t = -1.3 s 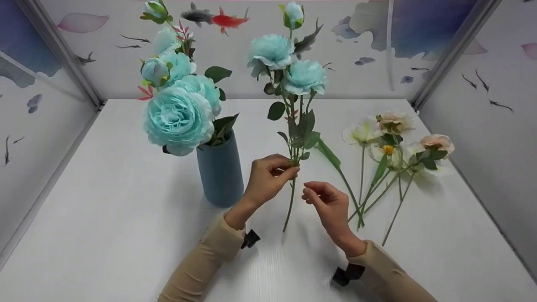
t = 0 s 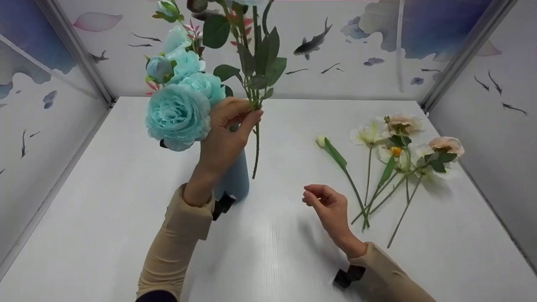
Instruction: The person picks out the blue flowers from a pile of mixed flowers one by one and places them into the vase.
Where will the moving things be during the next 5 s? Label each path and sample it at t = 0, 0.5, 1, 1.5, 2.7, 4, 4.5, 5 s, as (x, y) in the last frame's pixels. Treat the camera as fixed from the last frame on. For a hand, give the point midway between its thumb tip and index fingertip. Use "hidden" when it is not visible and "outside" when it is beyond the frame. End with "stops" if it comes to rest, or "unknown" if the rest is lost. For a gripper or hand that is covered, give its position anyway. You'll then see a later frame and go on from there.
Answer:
light blue peony stem with leaves: (253, 49) (215, 31) (200, 28) (211, 34) (231, 64) (218, 83) (209, 84) (219, 76)
left hand: (266, 113) (238, 90) (220, 75) (226, 79) (239, 115) (234, 134) (229, 138) unknown
right hand: (309, 192) (282, 179) (255, 146) (248, 142) (241, 144) stops

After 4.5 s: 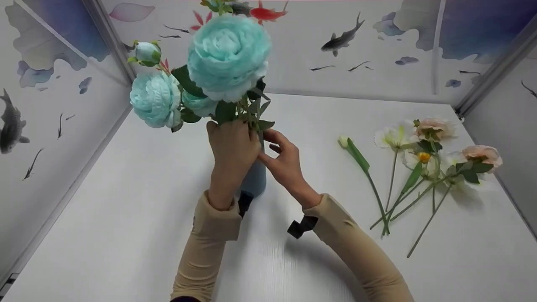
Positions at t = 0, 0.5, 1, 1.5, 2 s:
light blue peony stem with leaves: (236, 77) (246, 70) (255, 62) (261, 73) (265, 85)

